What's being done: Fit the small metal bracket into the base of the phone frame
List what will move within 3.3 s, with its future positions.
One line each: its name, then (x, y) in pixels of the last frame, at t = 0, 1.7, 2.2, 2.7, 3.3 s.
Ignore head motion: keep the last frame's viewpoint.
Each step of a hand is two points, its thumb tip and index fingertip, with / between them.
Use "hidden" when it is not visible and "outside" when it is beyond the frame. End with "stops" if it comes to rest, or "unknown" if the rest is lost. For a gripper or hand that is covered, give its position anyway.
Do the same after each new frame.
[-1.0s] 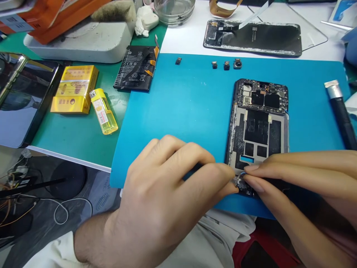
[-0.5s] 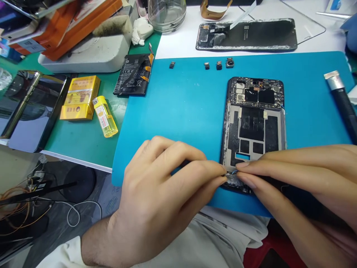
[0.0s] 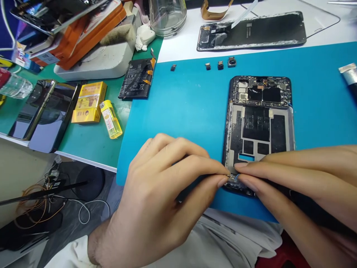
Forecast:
left hand: (221, 169)/(228, 175) (225, 165)/(230, 167) (233, 179)/(231, 171) (231, 177)/(223, 176) (240, 176)/(227, 172)

